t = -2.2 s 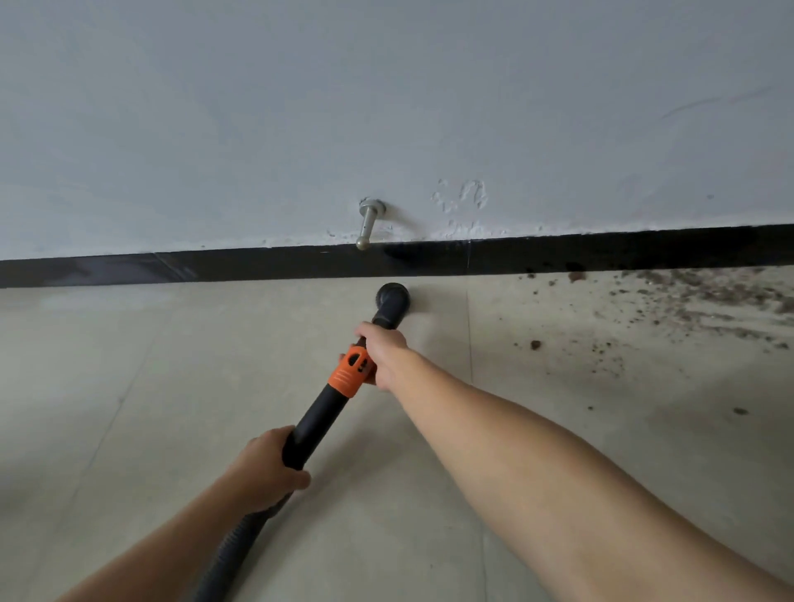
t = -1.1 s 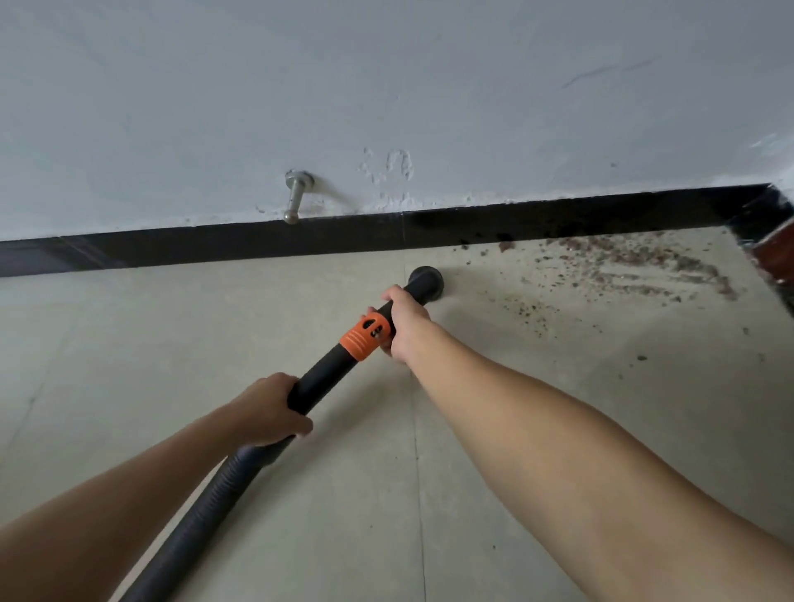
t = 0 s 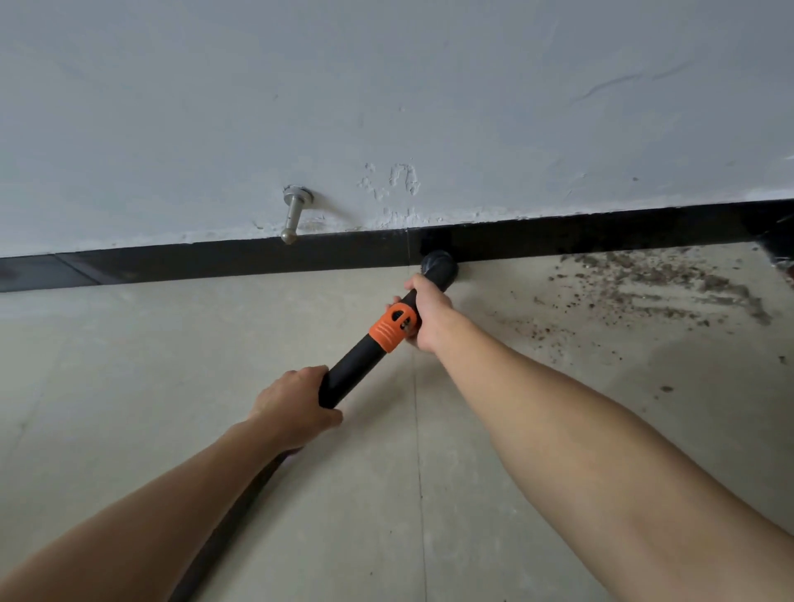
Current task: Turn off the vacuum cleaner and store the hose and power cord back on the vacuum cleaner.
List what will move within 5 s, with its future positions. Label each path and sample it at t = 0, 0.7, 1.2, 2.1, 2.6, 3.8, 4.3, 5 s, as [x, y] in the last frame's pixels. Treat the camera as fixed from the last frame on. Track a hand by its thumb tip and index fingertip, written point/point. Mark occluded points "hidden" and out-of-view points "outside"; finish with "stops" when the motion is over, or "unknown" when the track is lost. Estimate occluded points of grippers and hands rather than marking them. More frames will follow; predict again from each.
vacuum hose with black and orange wand: [385, 335] [179, 534] [237, 445] [190, 511] [278, 465] [509, 434] [487, 403] [552, 388]
left hand: [336, 408]/[330, 393] [80, 560]/[114, 541] [152, 520]/[169, 489] [113, 489]/[130, 496] [200, 451]/[218, 457] [428, 494]/[430, 468] [419, 466]/[419, 437] [487, 442]/[487, 423]
right hand: [398, 291]/[402, 296] [244, 488]/[242, 512] [276, 393]/[283, 408] [244, 514]/[245, 529] [336, 457]/[332, 474] [536, 375]/[542, 388] [510, 346]/[512, 358] [565, 343]/[564, 353]

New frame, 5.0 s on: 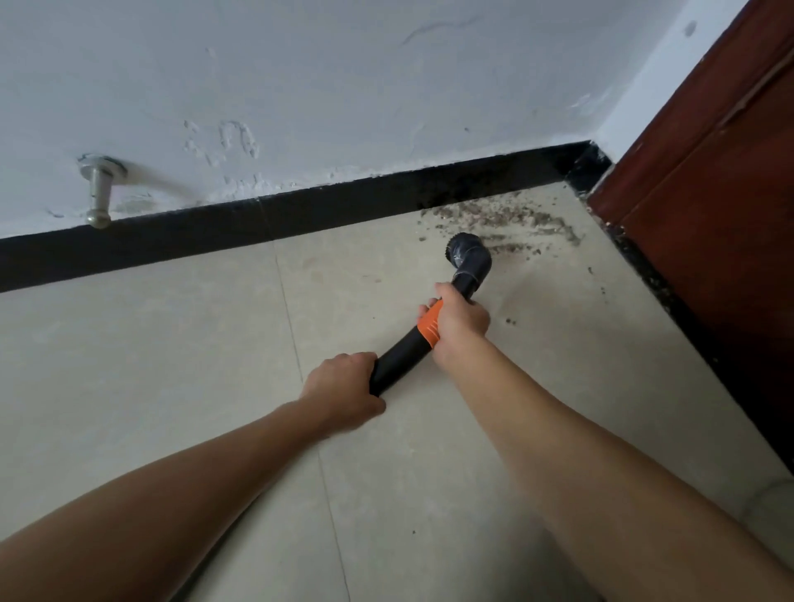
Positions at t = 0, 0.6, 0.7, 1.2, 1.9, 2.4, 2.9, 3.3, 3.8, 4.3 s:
vacuum hose with black and orange wand: [426, 330] [292, 354] [299, 357] [218, 446] [298, 412] [407, 399] [423, 378] [440, 355] [340, 397] [300, 423]
left hand: [375, 395]/[373, 378] [249, 434]/[242, 417] [257, 444]/[252, 427] [120, 508]/[138, 489] [201, 475]/[216, 458] [343, 449]/[351, 432] [357, 450]/[362, 426] [392, 418]/[390, 396] [217, 453]/[231, 439] [153, 466]/[178, 458]
right hand: [430, 287]/[431, 297] [312, 322]/[306, 363] [313, 321]/[312, 354] [246, 395]/[253, 417] [330, 354]/[328, 370] [430, 355]/[447, 366] [436, 328]/[455, 344] [451, 304]/[453, 318] [379, 360]/[384, 365] [349, 388]/[357, 405]

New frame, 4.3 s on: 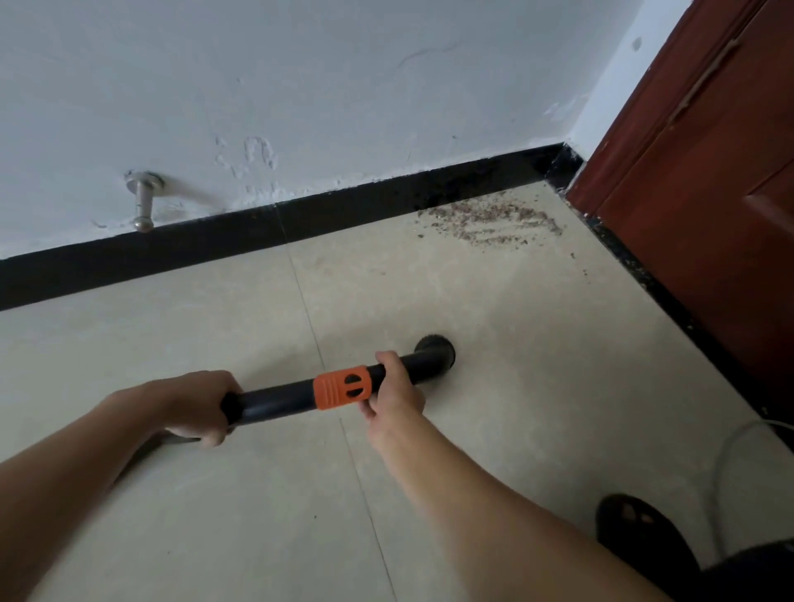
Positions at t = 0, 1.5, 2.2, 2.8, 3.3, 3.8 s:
vacuum hose with black and orange wand: [326, 391] [522, 280] [527, 232] [534, 201] [487, 219] [553, 245]
left hand: [202, 432]/[222, 426] [482, 324]/[483, 311] [492, 268]/[490, 253] [505, 242]/[503, 226] [471, 272]/[465, 258] [519, 286]/[515, 269]
right hand: [368, 357]/[375, 376] [539, 241]/[536, 255] [530, 206]/[528, 218] [536, 178]/[534, 188] [482, 195]/[480, 206] [558, 214]/[548, 233]

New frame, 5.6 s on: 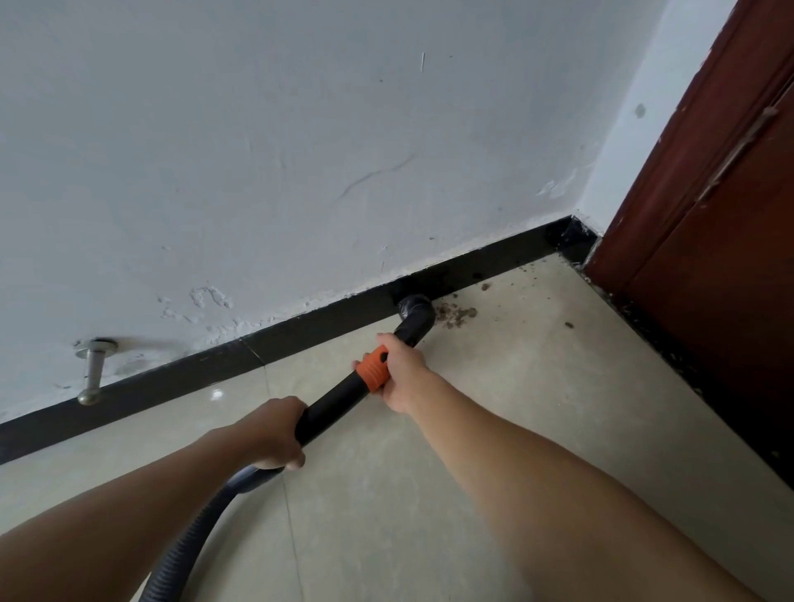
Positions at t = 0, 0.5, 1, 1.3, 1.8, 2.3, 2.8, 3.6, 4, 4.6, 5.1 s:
vacuum hose with black and orange wand: [366, 375] [390, 367] [406, 383] [410, 376] [432, 352] [495, 326] [529, 312] [504, 322] [387, 382] [355, 405] [356, 402]
left hand: [297, 459]/[302, 430] [319, 447]/[324, 423] [322, 438]/[335, 419] [333, 436]/[344, 413] [359, 401]/[371, 383] [429, 374]/[432, 359] [462, 352]/[461, 340] [472, 399]/[462, 382] [352, 487]/[344, 458] [307, 520]/[302, 492] [306, 526]/[301, 499]
right hand: [367, 338]/[370, 350] [393, 333]/[395, 344] [424, 351]/[425, 361] [426, 339]/[428, 350] [449, 318]/[450, 331] [506, 295]/[507, 307] [537, 282]/[539, 293] [502, 292]/[501, 301] [388, 343]/[390, 354] [362, 362]/[369, 376] [357, 357]/[367, 373]

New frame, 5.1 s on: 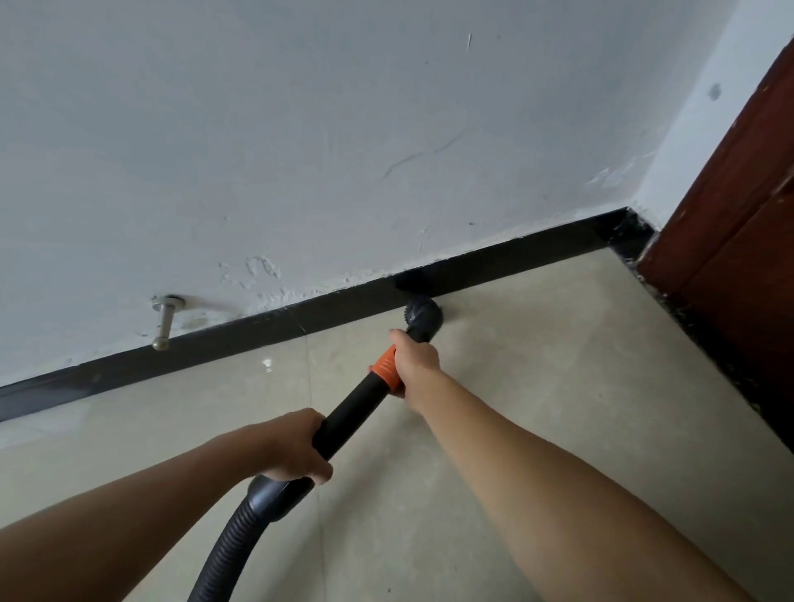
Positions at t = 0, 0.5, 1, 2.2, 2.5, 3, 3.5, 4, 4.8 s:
vacuum hose with black and orange wand: [383, 374] [378, 401] [639, 427] [562, 495] [555, 500] [489, 413] [306, 530] [306, 570] outside
left hand: [328, 476]/[326, 452] [300, 505]/[309, 475] [523, 430]/[535, 418] [452, 526]/[478, 510] [445, 521]/[461, 500] [411, 491]/[412, 462] outside outside outside
right hand: [388, 332]/[397, 350] [395, 358]/[395, 372] [671, 402]/[662, 417] [602, 461]/[594, 477] [594, 469]/[598, 494] [503, 373]/[499, 383] [327, 473]/[324, 486] [324, 498]/[339, 514] outside

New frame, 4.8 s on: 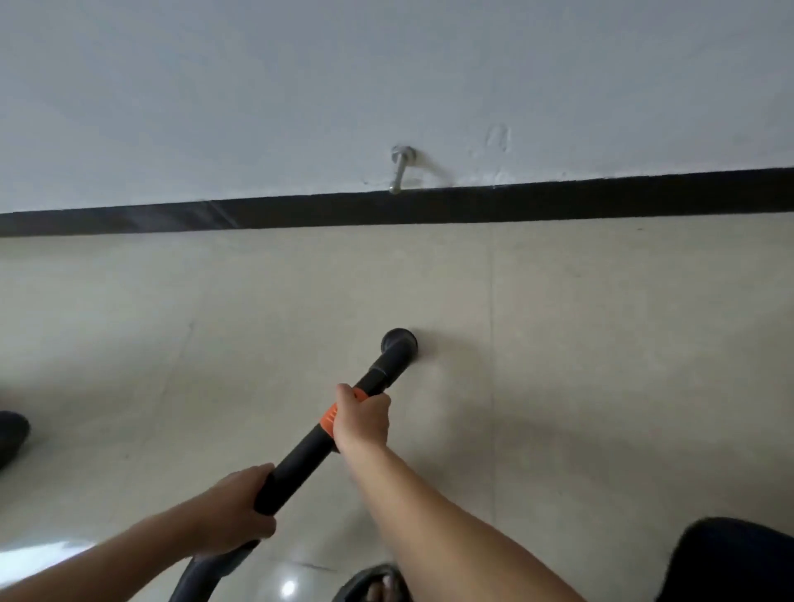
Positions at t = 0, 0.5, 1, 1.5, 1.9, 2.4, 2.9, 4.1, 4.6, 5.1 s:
vacuum hose with black and orange wand: [329, 428] [315, 393] [131, 526] [132, 481] [34, 546] [190, 380] [179, 409] hidden hidden hidden
left hand: [269, 522]/[273, 501] [274, 485]/[270, 468] outside [151, 565]/[129, 569] [86, 597]/outside [210, 455]/[190, 453] [211, 525]/[191, 510] unknown
right hand: [346, 390]/[359, 398] [312, 361]/[320, 368] [106, 535]/[136, 512] [117, 484]/[141, 471] [10, 553]/[45, 528] [179, 381]/[201, 376] [163, 417]/[181, 409] unknown

